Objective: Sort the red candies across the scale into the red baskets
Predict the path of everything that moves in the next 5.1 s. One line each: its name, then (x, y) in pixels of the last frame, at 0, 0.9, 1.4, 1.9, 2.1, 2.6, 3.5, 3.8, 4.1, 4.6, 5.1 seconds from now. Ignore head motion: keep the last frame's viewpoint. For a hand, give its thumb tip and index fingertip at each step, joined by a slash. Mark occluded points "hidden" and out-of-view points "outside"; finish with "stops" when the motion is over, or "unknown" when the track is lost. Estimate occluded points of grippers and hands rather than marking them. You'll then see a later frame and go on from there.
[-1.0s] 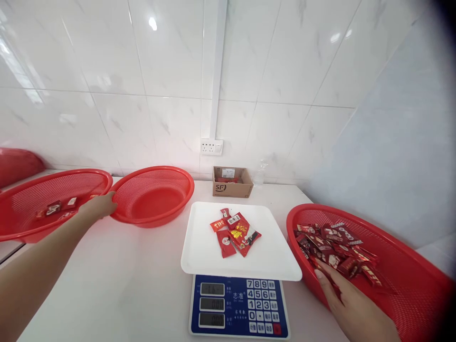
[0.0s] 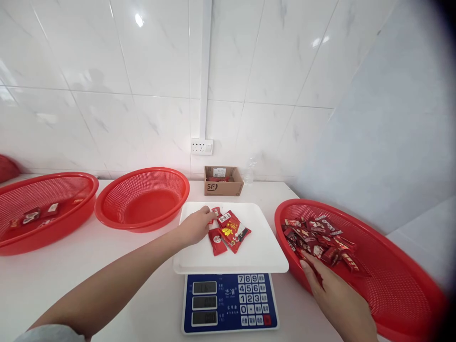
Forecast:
large red and yellow snack packet: (232, 231) (232, 231) (232, 231) (232, 231) (232, 231) (232, 225) (154, 212) stops
small orange-red candy: (210, 222) (170, 205) stops
small red and white candy: (217, 211) (217, 211) (217, 210) (172, 213) (147, 214) stops
red candy with white lettered label: hidden hidden hidden hidden hidden hidden hidden hidden hidden (292, 217) (219, 236)
red and black candy packet: hidden hidden hidden hidden hidden hidden hidden hidden hidden (303, 217) (231, 217)
left hand: (206, 222)/(215, 219) (194, 224)/(203, 223) (208, 219)/(224, 214) (182, 195)/(185, 191) (221, 212)/(218, 203) (237, 226)/(235, 215) (156, 223)/(154, 211) (162, 235)/(163, 228) (166, 235)/(165, 230) (164, 233)/(165, 229) (159, 232)/(161, 229)
right hand: (307, 263)/(302, 255) (306, 262)/(302, 253) (306, 263)/(301, 255) (306, 263)/(300, 254) (306, 263)/(301, 254) (305, 263)/(301, 255) (305, 265)/(291, 253) (301, 247)/(298, 238) (287, 243)/(287, 235) (293, 218)/(291, 214) (225, 226)/(221, 217)

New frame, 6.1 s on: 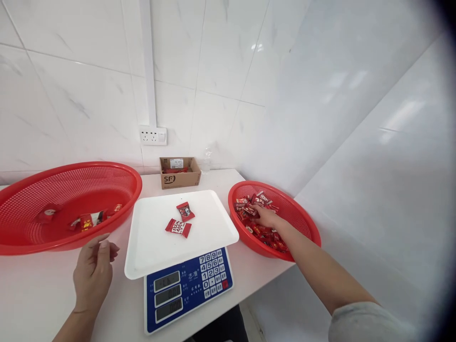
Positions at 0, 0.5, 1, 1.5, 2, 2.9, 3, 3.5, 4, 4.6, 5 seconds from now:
orange-red candy with yellow lettering: hidden hidden (268, 210) (269, 208) (211, 211) (194, 226) (194, 226) (194, 226) (197, 222) (199, 233) (199, 233)
red jujube packet with black character: hidden hidden hidden hidden hidden hidden hidden (194, 218) (198, 208) (198, 208) (194, 212)

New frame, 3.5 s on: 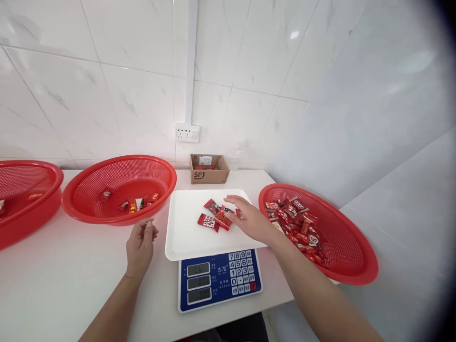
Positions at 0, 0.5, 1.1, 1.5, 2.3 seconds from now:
red jujube packet with black character: (225, 215) (229, 206) (229, 206) (224, 208) (225, 213)
right hand: (224, 216)/(219, 201) (226, 221)/(223, 212) (227, 220)/(223, 212) (212, 228)/(211, 211) (285, 235)/(276, 228)

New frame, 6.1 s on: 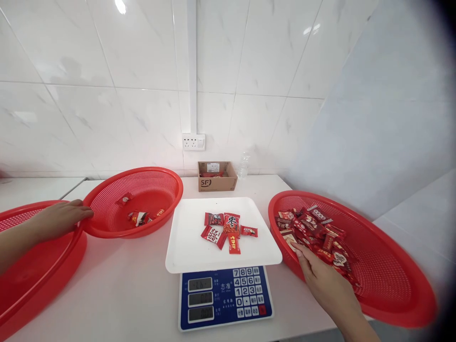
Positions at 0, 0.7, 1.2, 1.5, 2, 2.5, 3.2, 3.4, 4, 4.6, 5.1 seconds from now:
red plastic basket with sticker: (32, 266) (32, 266) (71, 237) (92, 222) (124, 198) stops
red candy with white lettered label: (214, 236) (214, 236) (214, 236) (214, 236) (214, 236) (214, 237) (150, 205) hidden hidden hidden hidden
red and black candy packet: (214, 219) (214, 219) (214, 219) (214, 219) (214, 219) (214, 219) (214, 219) (217, 222) (172, 219) (115, 214) (115, 214)
small dark red candy: (249, 231) (249, 231) (249, 231) (249, 231) (249, 231) (249, 231) (249, 231) (249, 231) (249, 231) (253, 231) (227, 202)
red jujube packet with black character: (232, 223) (232, 223) (232, 223) (232, 223) (232, 223) (232, 223) (232, 223) (232, 223) (232, 223) (235, 221) (222, 207)

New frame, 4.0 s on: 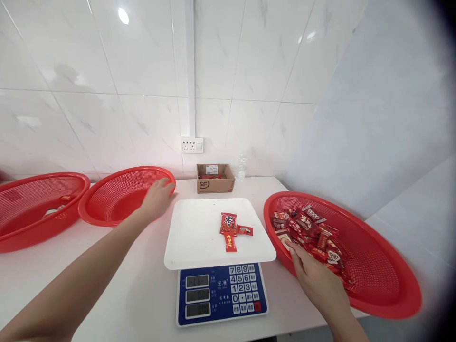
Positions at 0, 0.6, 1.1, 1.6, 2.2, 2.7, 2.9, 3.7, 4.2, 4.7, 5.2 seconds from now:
red and black candy packet: (172, 218) (117, 213) (117, 213) hidden hidden hidden hidden hidden hidden hidden hidden
small dark red candy: (245, 230) (250, 230) (225, 202) (188, 199) (149, 197) stops
red jujube packet with black character: (229, 222) (232, 221) (219, 207) (175, 208) (122, 209) stops
maroon biscuit packet: hidden hidden hidden hidden hidden hidden (308, 221) (237, 217) (227, 217) stops
left hand: (176, 192)/(177, 188) (253, 240)/(248, 231) (225, 206)/(220, 207) (150, 183)/(145, 182) (152, 211)/(154, 204) (155, 230)/(158, 226) (156, 229)/(159, 226) (154, 228)/(158, 227) (156, 228)/(160, 227) stops

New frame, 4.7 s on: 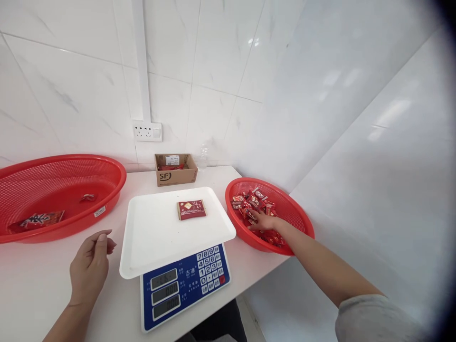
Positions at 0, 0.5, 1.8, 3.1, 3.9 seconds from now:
dark red slim candy: hidden hidden (196, 206) (187, 208) (261, 217)
left hand: (105, 236)/(110, 233) (106, 236)/(112, 233) (98, 236)/(107, 234) (98, 236)/(108, 234) (145, 227)/(151, 222)
right hand: (250, 220)/(250, 214) (247, 220)/(247, 215) (188, 211)/(187, 208) (190, 212)/(184, 210) (253, 216)/(254, 215)

